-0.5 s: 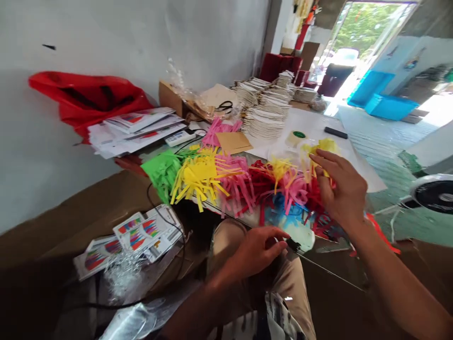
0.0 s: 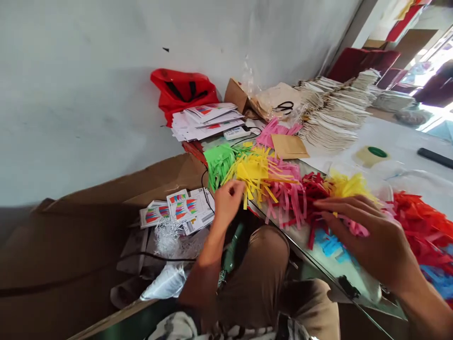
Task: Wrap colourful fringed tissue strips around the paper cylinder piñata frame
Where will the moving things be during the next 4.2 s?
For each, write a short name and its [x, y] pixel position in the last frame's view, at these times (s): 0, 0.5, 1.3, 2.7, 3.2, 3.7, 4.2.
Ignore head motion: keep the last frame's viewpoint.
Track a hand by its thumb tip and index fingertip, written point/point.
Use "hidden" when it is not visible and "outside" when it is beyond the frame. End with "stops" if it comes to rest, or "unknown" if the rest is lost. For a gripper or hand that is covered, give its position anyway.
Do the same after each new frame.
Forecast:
green fringed tissue strip: [219, 161] [219, 161] [219, 161] [243, 138] [292, 126] hidden hidden
left hand: [241, 184]/[242, 187] [208, 157]/[206, 157] [210, 160]/[212, 162] [205, 156]/[206, 156] [205, 156]/[205, 156] [221, 160]/[219, 155] [225, 159]/[224, 152]
right hand: [324, 218]/[317, 208] [253, 214]/[257, 220] [225, 156]/[228, 161] [262, 122]/[261, 126] [320, 113]/[321, 113] unknown

